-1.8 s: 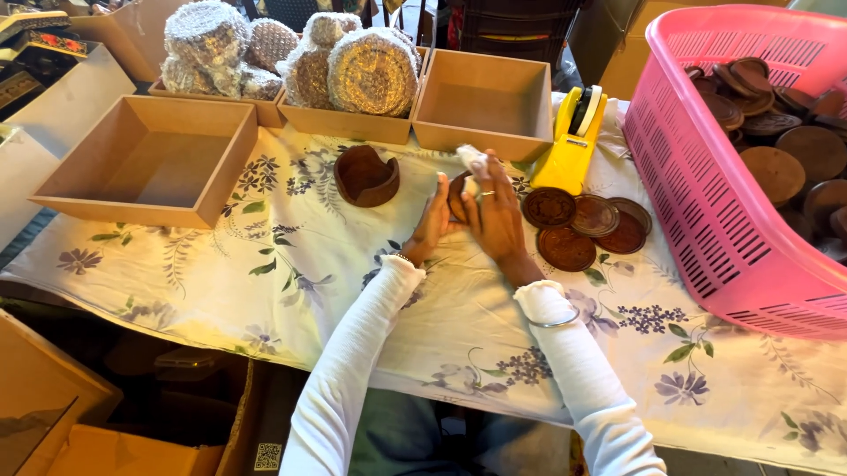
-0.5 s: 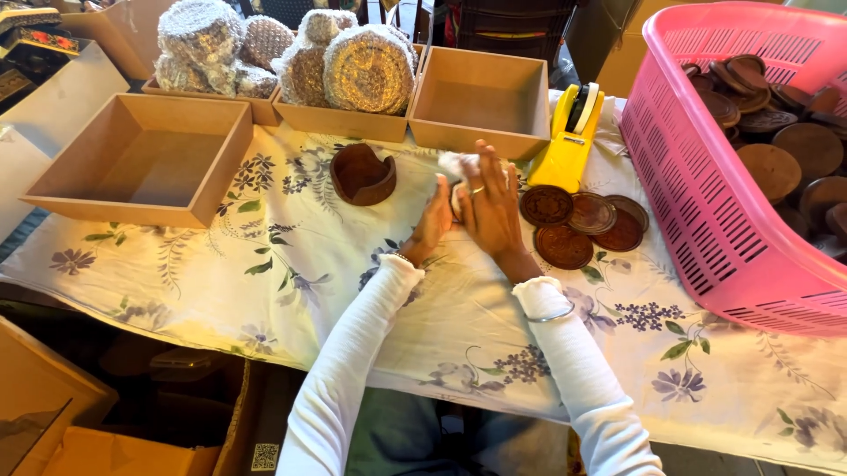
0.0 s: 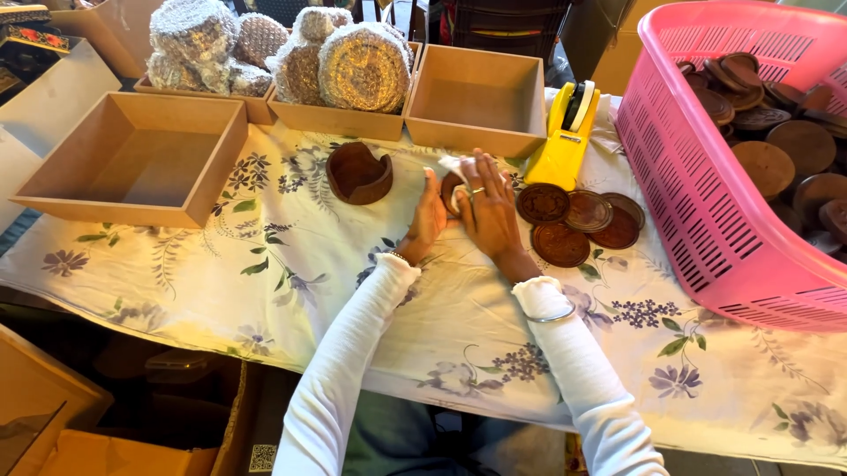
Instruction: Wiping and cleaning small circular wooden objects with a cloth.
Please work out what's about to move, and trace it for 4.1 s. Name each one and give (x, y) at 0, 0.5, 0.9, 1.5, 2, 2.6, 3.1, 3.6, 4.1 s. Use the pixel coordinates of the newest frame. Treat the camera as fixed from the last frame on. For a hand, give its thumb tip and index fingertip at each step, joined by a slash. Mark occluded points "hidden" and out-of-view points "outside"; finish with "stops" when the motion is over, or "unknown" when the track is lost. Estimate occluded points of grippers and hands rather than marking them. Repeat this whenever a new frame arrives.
white wiping cloth: (458, 169) (474, 165) (456, 180) (445, 182) (440, 196) (451, 165) (458, 167) (471, 181) (492, 178)
round brown wooden coaster: (454, 193) (460, 185) (465, 201) (454, 205) (452, 211) (452, 199) (450, 198) (454, 201) (468, 202)
left hand: (429, 170)/(464, 169) (427, 169)/(463, 171) (473, 196)/(475, 179) (459, 208)/(463, 186) (453, 211)/(459, 199) (447, 175)/(472, 172) (433, 172)/(468, 169) (434, 175)/(467, 170) (465, 188)/(474, 175)
right hand: (459, 196)/(464, 161) (470, 190)/(481, 157) (467, 194)/(470, 160) (462, 200)/(456, 174) (453, 208)/(448, 182) (452, 205)/(459, 169) (450, 211)/(448, 177) (446, 212)/(444, 183) (487, 178)/(487, 168)

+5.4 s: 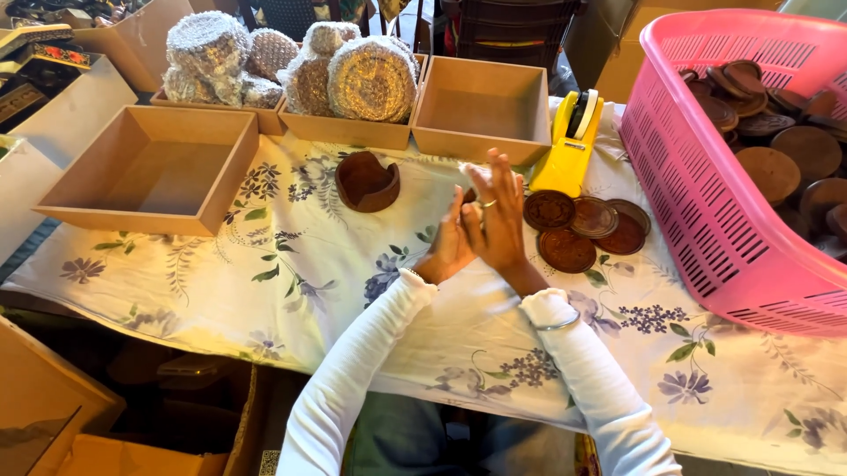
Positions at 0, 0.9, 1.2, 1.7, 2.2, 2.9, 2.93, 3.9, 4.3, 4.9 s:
white wiping cloth: (475, 173) (441, 186) (468, 182) (465, 186) (457, 202) (466, 172) (460, 172) (490, 205) stops
round brown wooden coaster: (471, 202) (472, 195) (466, 209) (465, 215) (462, 221) (459, 204) (455, 202) (371, 174) (352, 172) (352, 178)
left hand: (449, 186)/(492, 185) (423, 185)/(463, 180) (435, 189)/(477, 192) (433, 190)/(474, 192) (426, 200)/(469, 200) (424, 188)/(472, 184) (421, 187)/(469, 183) (386, 171)/(363, 153) (362, 170)/(331, 147) (346, 165)/(343, 155)
right hand: (464, 205)/(474, 163) (444, 218)/(442, 186) (469, 200)/(472, 173) (466, 206)/(469, 176) (454, 215)/(453, 190) (459, 211)/(465, 177) (455, 214)/(463, 176) (476, 208)/(488, 204) stops

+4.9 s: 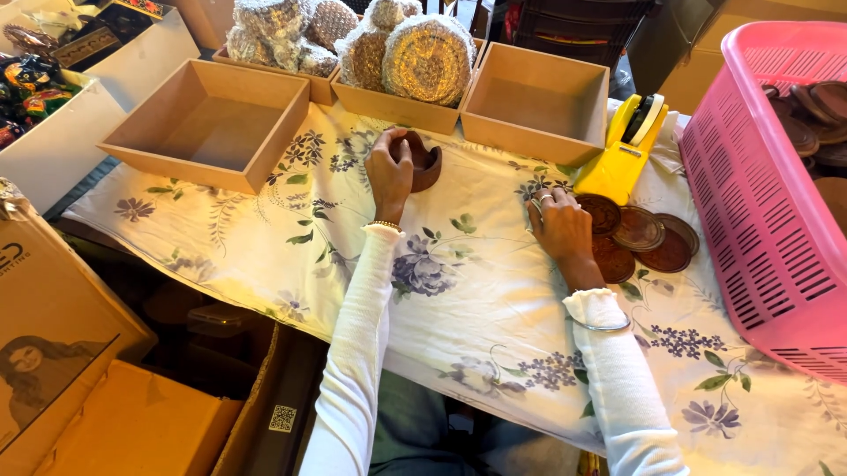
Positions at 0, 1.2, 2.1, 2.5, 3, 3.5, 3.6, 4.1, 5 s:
white wiping cloth: (544, 197) (541, 197) (543, 197) (552, 195) (546, 195) (613, 216) (607, 213) (532, 196) (531, 200)
round brown wooden coaster: (409, 155) (402, 151) (409, 149) (418, 149) (418, 150) (425, 161) stops
dark carved wooden coaster: (597, 213) (597, 213) (597, 213) (597, 213) (597, 213) (593, 212) (589, 211) (553, 194) hidden
round reddish-brown wooden coaster: (611, 260) (611, 260) (611, 260) (611, 260) (611, 260) (611, 260) (611, 260) (611, 260) (605, 204)
left hand: (403, 141)/(402, 131) (433, 157)/(426, 155) (438, 172)/(433, 157) (442, 167)/(423, 163) (429, 156)/(430, 145) (442, 161)/(440, 154) (452, 162)/(451, 156) (536, 215)/(544, 196) (580, 179)/(601, 181)
right hand: (529, 203)/(541, 196) (527, 203)/(540, 196) (529, 201)/(541, 194) (530, 201)/(541, 196) (529, 203)/(540, 195) (552, 204)/(587, 191) (549, 206)/(578, 192) (524, 209)/(531, 190) (531, 202)/(541, 186)

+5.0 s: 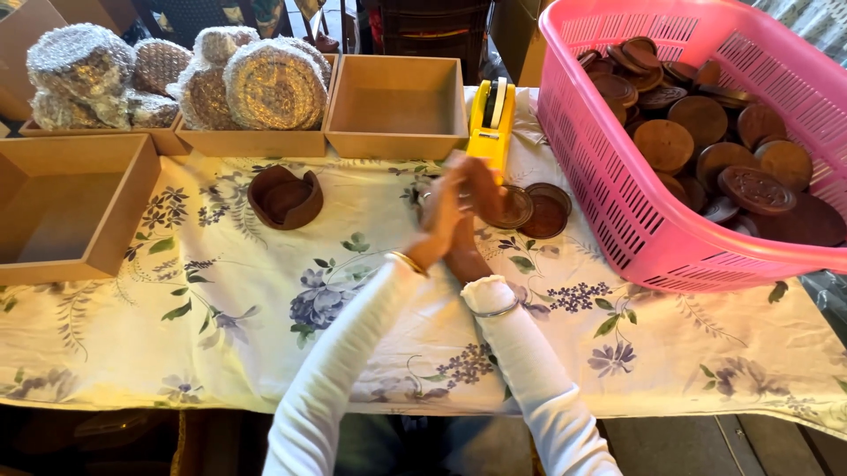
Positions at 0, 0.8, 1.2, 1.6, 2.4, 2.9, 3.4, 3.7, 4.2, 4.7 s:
white wiping cloth: (426, 198) (400, 178) (427, 181) (391, 175) (401, 171) (379, 179) (413, 176) (395, 176) (392, 180) (415, 190)
round reddish-brown wooden coaster: (483, 189) (406, 200) (425, 216) (422, 194) (408, 217) (406, 214) (405, 199) (406, 211) (402, 207) (402, 198)
left hand: (458, 171)/(479, 168) (364, 188)/(413, 188) (385, 189)/(434, 189) (365, 182)/(411, 178) (383, 187)/(415, 183) (409, 219)/(409, 208) (418, 215)/(400, 184) (410, 213)/(408, 200) (405, 215)/(402, 199) (414, 215)/(407, 199)
right hand: (427, 200)/(431, 183) (395, 217)/(386, 179) (425, 183)/(436, 168) (384, 211)/(381, 183) (401, 194)/(400, 168) (391, 205)/(384, 185) (420, 190)/(421, 171) (405, 197)/(399, 177) (405, 200)/(396, 183) (422, 185)/(420, 175)

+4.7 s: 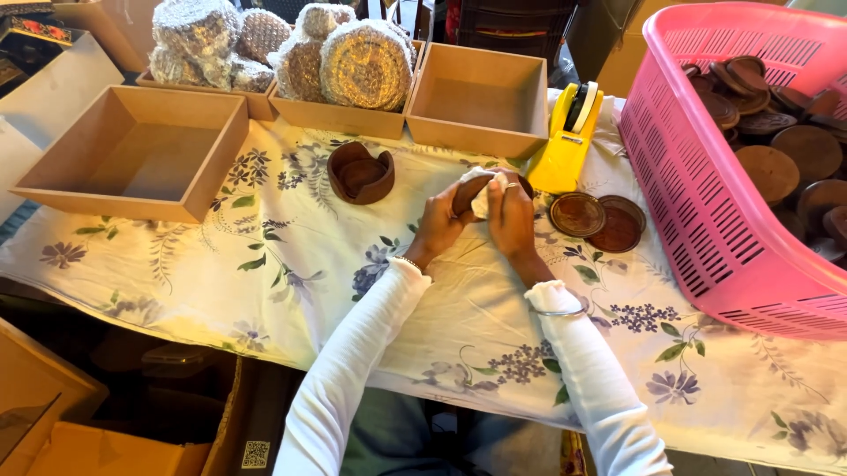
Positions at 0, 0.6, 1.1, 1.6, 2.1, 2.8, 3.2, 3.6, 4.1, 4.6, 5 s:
white wiping cloth: (483, 186) (486, 186) (468, 200) (448, 192) (472, 177) (473, 170) (481, 187) (449, 194) (443, 194) (456, 193) (477, 184)
round reddish-brown wooden coaster: (470, 193) (482, 202) (470, 213) (464, 214) (470, 213) (468, 208) (479, 207) (463, 215) (462, 216) (466, 212) (476, 207)
left hand: (475, 212)/(471, 194) (494, 214)/(486, 201) (484, 222)/(477, 218) (486, 222)/(477, 218) (483, 219)/(480, 209) (480, 217)/(473, 212) (489, 221)/(484, 204) (472, 218)/(469, 212) (481, 224)/(486, 201) (477, 223)/(475, 213) (485, 224)/(489, 200)
right hand: (492, 182)/(491, 172) (517, 169)/(500, 183) (467, 198)/(471, 184) (454, 204)/(458, 186) (481, 193)/(487, 176) (475, 190)/(486, 166) (501, 179)/(493, 175) (460, 199)/(459, 182) (459, 201)/(457, 189) (462, 204)/(467, 190) (498, 181)/(490, 177)

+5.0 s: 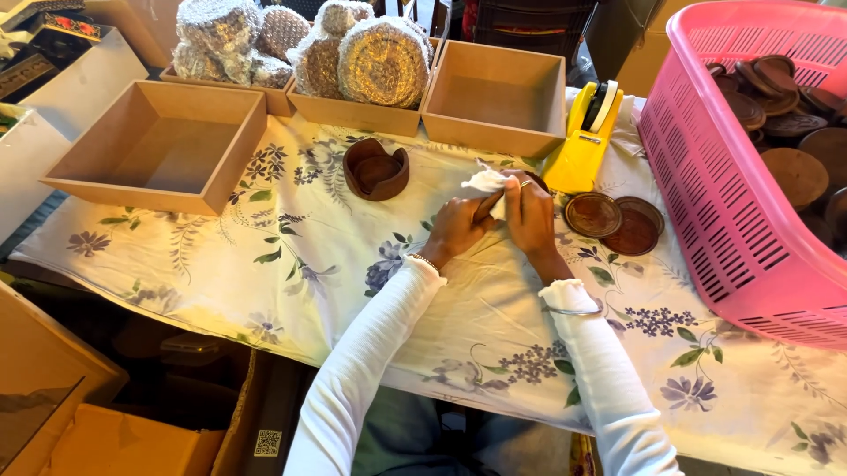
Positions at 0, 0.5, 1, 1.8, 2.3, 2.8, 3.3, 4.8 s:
white wiping cloth: (488, 182) (487, 174) (457, 188) (460, 185) (452, 192) (500, 182) (448, 164) (548, 165)
round reddish-brown wooden coaster: (487, 205) (487, 201) (472, 209) (473, 207) (467, 211) (492, 202) (483, 181) (529, 189)
left hand: (496, 222)/(500, 198) (494, 216)/(493, 202) (482, 217)/(479, 209) (480, 211)/(481, 202) (484, 207)/(480, 207) (500, 217)/(507, 189) (451, 186)/(464, 190) (503, 183)/(504, 170)
right hand: (510, 179)/(502, 175) (511, 178)/(504, 170) (473, 197)/(468, 179) (482, 181)/(475, 174) (468, 199)/(466, 183) (532, 169)/(515, 190) (459, 206)/(456, 174) (558, 159)/(560, 150)

